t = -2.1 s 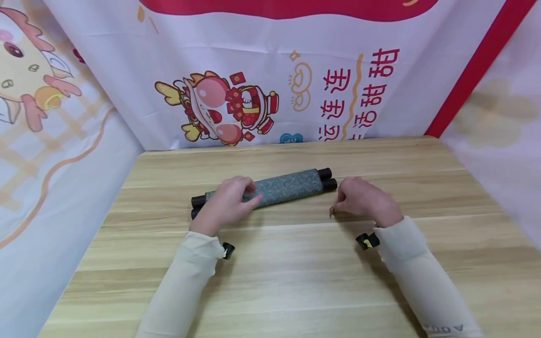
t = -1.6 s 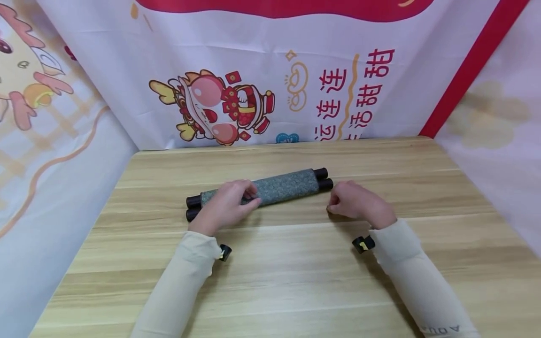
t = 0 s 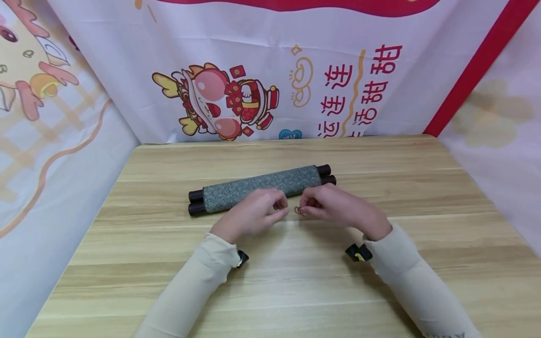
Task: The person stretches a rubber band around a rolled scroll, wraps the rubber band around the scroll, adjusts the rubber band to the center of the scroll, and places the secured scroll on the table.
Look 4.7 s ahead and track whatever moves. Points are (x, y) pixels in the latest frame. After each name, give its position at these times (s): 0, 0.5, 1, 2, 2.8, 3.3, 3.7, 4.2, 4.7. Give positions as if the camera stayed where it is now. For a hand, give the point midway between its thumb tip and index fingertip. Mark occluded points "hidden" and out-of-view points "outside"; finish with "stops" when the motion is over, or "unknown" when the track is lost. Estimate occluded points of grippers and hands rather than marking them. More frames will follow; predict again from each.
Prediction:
thin tan rubber band: (298, 210) (293, 216) (291, 212) (291, 212) (288, 192) (311, 203) (300, 213) (296, 223) (294, 219)
left hand: (284, 211) (287, 214) (278, 211) (282, 211) (247, 193) (263, 195) (285, 208) (293, 216) (289, 212)
right hand: (297, 211) (293, 216) (299, 210) (294, 212) (318, 195) (311, 200) (301, 209) (296, 215) (296, 214)

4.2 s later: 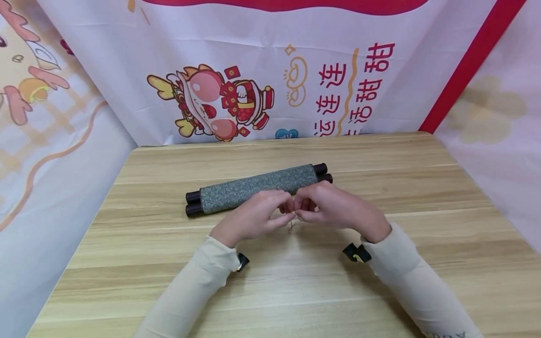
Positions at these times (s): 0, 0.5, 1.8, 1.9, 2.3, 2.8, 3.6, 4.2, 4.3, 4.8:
thin tan rubber band: (292, 222) (291, 218) (294, 204) (294, 205) (297, 204) (315, 192) (328, 184) (333, 185) stops
left hand: (290, 215) (286, 211) (275, 202) (275, 203) (278, 207) (277, 204) (294, 177) (300, 182) stops
right hand: (292, 214) (292, 212) (295, 196) (294, 195) (295, 196) (309, 185) (326, 178) (329, 177) stops

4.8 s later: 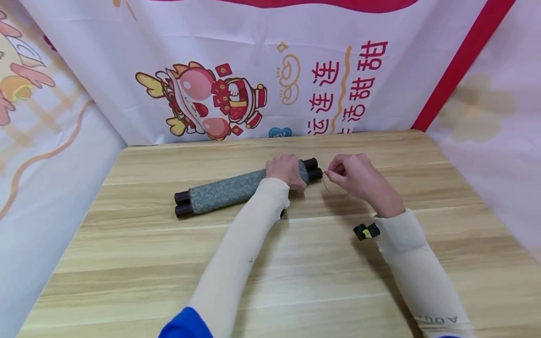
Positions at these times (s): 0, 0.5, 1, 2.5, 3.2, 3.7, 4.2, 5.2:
rolled green patterned scroll with dark rod ends: (250, 186) (242, 192) (236, 203) (236, 213) (237, 213) (241, 215) (247, 218) (240, 212)
thin tan rubber band: (327, 183) (325, 182) (324, 184) (307, 193) (305, 193) (307, 194) (314, 201) (301, 191)
left hand: (291, 180) (285, 183) (283, 192) (286, 197) (286, 199) (292, 204) (298, 210) (293, 197)
right hand: (324, 175) (323, 175) (321, 177) (304, 187) (301, 188) (304, 184) (307, 185) (297, 191)

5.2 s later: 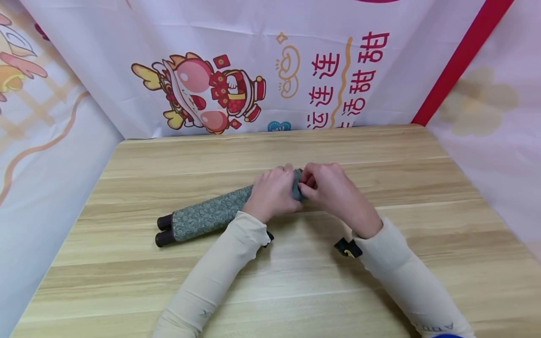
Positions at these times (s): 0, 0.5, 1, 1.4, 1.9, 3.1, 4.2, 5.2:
rolled green patterned scroll with dark rod ends: (238, 207) (236, 204) (242, 207) (243, 209) (242, 211) (217, 201) (217, 199) (225, 196)
thin tan rubber band: (300, 186) (298, 182) (297, 182) (296, 182) (298, 186) (281, 171) (283, 178) (283, 160)
left hand: (292, 192) (289, 188) (294, 196) (296, 196) (289, 204) (263, 172) (268, 168) (268, 157)
right hand: (296, 186) (294, 189) (294, 183) (295, 173) (296, 169) (285, 192) (286, 209) (309, 180)

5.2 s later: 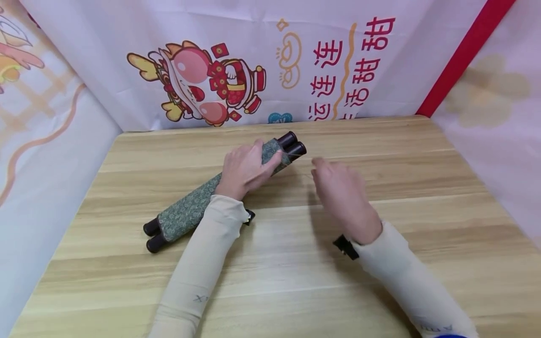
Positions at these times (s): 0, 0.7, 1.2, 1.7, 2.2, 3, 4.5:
rolled green patterned scroll with dark rod ends: (224, 191) (236, 196) (241, 194) (240, 192) (242, 192) (249, 186) (254, 183)
thin tan rubber band: (284, 153) (298, 159) (304, 173) (302, 171) (300, 171) hidden hidden
left hand: (269, 150) (282, 171) (285, 173) (296, 169) (298, 175) (299, 171) (301, 169)
right hand: (310, 173) (294, 167) (305, 159) (302, 154) (306, 153) (313, 148) (317, 145)

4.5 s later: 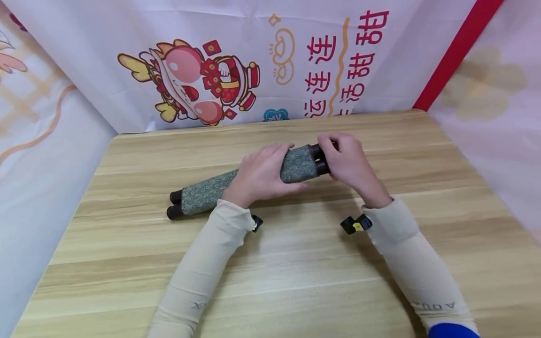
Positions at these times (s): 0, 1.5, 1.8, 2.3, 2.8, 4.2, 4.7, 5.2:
rolled green patterned scroll with dark rod ends: (249, 182) (252, 179) (260, 174) (258, 173) (260, 172) (267, 168) stops
left hand: (296, 167) (294, 168) (286, 168) (290, 165) (289, 165) (285, 162) (276, 167) (270, 168)
right hand: (313, 142) (316, 138) (325, 136) (324, 136) (325, 135) (334, 132) stops

